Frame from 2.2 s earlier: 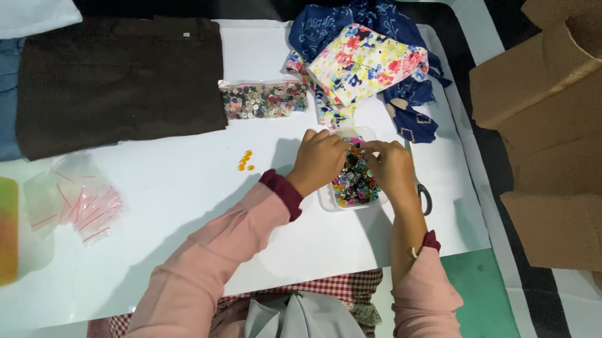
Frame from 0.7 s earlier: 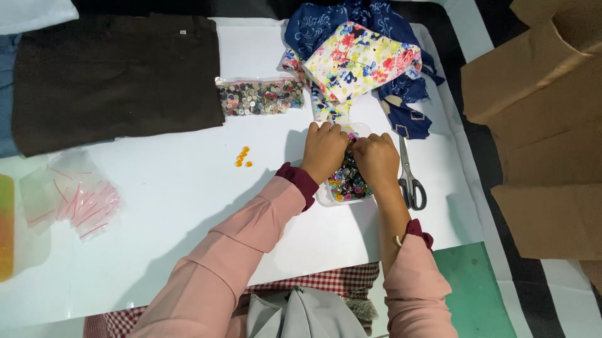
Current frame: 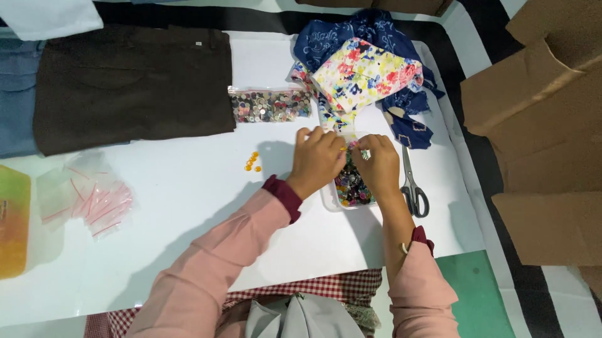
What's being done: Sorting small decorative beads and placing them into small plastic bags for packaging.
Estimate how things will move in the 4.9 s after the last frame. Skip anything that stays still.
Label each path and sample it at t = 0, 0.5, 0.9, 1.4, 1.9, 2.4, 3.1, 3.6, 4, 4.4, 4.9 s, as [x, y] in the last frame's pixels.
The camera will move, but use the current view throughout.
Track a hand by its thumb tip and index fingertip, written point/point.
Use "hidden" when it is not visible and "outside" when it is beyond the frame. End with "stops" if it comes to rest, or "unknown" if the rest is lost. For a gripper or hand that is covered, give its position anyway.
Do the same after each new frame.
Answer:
left hand: [343, 149]/[342, 145] [252, 179]/[250, 176] [249, 178]/[245, 174] [250, 177]/[244, 173] [245, 164]/[236, 160] [321, 167]/[322, 159] [350, 138]/[346, 154] [349, 147]/[347, 151] [298, 163]/[303, 157] [248, 160]/[248, 145] [245, 158]/[249, 147]
right hand: [358, 148]/[361, 149] [272, 168]/[268, 159] [263, 167]/[258, 158] [263, 167]/[257, 158] [312, 147]/[308, 138] [371, 152]/[369, 147] [362, 156]/[363, 152] [362, 154]/[360, 147] [331, 151]/[327, 142] [265, 161]/[264, 153] [263, 155]/[262, 152]

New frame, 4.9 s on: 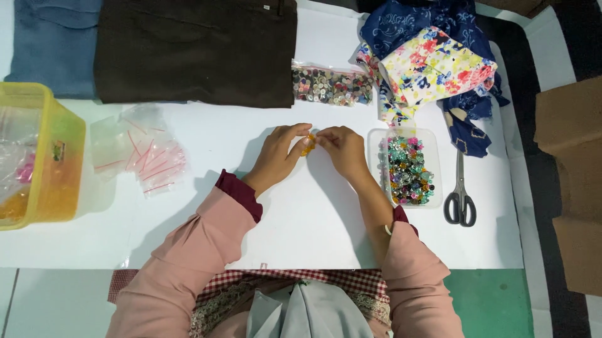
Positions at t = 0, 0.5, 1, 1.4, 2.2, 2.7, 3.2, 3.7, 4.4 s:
small clear zip bag: hidden hidden hidden [141, 160] [225, 130] [286, 125] [283, 135] [289, 135] [281, 131]
left hand: [306, 138]/[310, 127] [229, 145]/[229, 127] [141, 169]/[96, 128] [140, 170]/[129, 147] [225, 143]/[218, 131] [287, 128]/[284, 128] [276, 134]/[275, 137] [297, 146]/[287, 119] [293, 139]/[280, 114]
right hand: [319, 138]/[318, 135] [257, 134]/[253, 127] [157, 150]/[137, 143] [144, 151]/[143, 152] [234, 129]/[220, 103] [300, 118]/[289, 96] [288, 132]/[283, 129] [296, 133]/[289, 127] [321, 132]/[315, 128]

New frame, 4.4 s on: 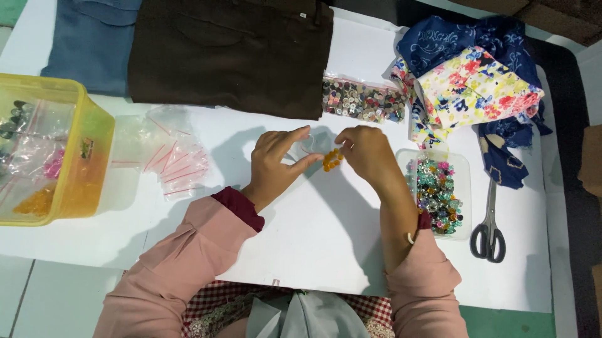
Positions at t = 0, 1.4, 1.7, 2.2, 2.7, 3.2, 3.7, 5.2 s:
bunch of orange beads: [332, 161] [332, 161] [332, 161] [332, 161] [332, 161] [332, 161] [332, 161] [322, 168]
right hand: [347, 147]/[341, 142] [315, 147]/[321, 126] [324, 149]/[322, 127] [342, 166]/[329, 147] [343, 155]/[337, 148] [314, 145]/[318, 133] [334, 171]/[323, 154] [332, 168]/[323, 153]

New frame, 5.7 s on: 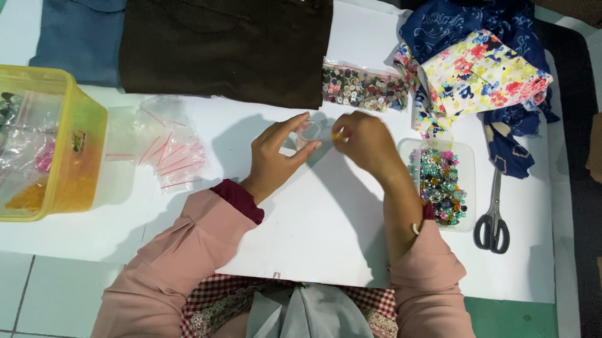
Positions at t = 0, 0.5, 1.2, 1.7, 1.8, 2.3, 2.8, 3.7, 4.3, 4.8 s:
small clear zip bag: [306, 132] [309, 139] [298, 134] [213, 165] [184, 172] outside outside hidden hidden hidden
bunch of orange beads: [337, 136] [325, 135] [260, 163] [209, 185] [182, 193] outside [9, 209] hidden hidden hidden
left hand: [318, 143]/[307, 113] [319, 148]/[312, 122] [302, 140]/[296, 115] [193, 157]/[192, 154] [162, 168]/[157, 167] outside outside [40, 178]/[21, 181] [381, 191]/[385, 185] [427, 184]/[431, 176]
right hand: [336, 142]/[335, 131] [320, 140]/[319, 121] [308, 134]/[310, 119] [212, 180]/[206, 136] [188, 183]/[177, 142] outside [23, 194]/[18, 196] [81, 182]/[65, 178] [421, 184]/[420, 173] [448, 212]/[449, 196]

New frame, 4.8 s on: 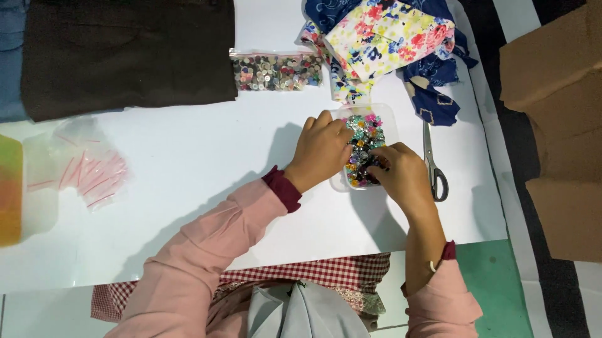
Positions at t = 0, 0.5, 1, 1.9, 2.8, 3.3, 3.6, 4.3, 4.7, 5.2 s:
turquoise bead: hidden hidden hidden [310, 126] [251, 134] stops
turquoise bead: hidden hidden hidden [347, 126] [260, 133] stops
left hand: [348, 146]/[350, 137] [346, 131]/[344, 135] [347, 129]/[346, 130] [307, 130]/[306, 123] [250, 136]/[249, 132] [255, 138]/[253, 122] [304, 144]/[307, 137] [354, 120]/[349, 133] [349, 124]/[349, 131] [284, 134]/[282, 129]
right hand: [376, 168]/[372, 152] [361, 134]/[357, 125] [361, 136]/[358, 125] [350, 131]/[351, 122] [262, 137]/[258, 128] [267, 137]/[259, 118] [344, 116]/[336, 107] [368, 134]/[366, 134] [365, 135]/[362, 130] [346, 121]/[345, 115]

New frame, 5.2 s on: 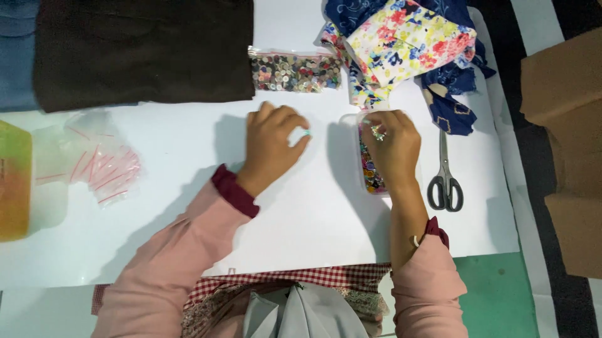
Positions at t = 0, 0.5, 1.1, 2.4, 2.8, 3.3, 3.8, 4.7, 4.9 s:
turquoise bead: [309, 133] [269, 142] stops
turquoise bead: [366, 122] [279, 142] stops
turquoise bead: hidden hidden hidden hidden hidden hidden hidden [288, 148] [269, 149]
turquoise bead: hidden hidden hidden hidden hidden hidden hidden [337, 139] [296, 153]
left hand: [305, 136]/[305, 131] [268, 147]/[266, 140] [269, 146]/[267, 134] [369, 141]/[365, 152] [369, 136]/[365, 153] [363, 138]/[362, 146] [373, 138]/[377, 135] [286, 145]/[291, 138] [266, 151]/[267, 139]
right hand: [368, 126]/[369, 119] [290, 142]/[285, 136] [286, 141]/[280, 128] [385, 138]/[384, 133] [382, 140]/[383, 134] [383, 141]/[383, 135] [384, 134]/[385, 129] [338, 143]/[339, 134] [300, 156]/[296, 150]

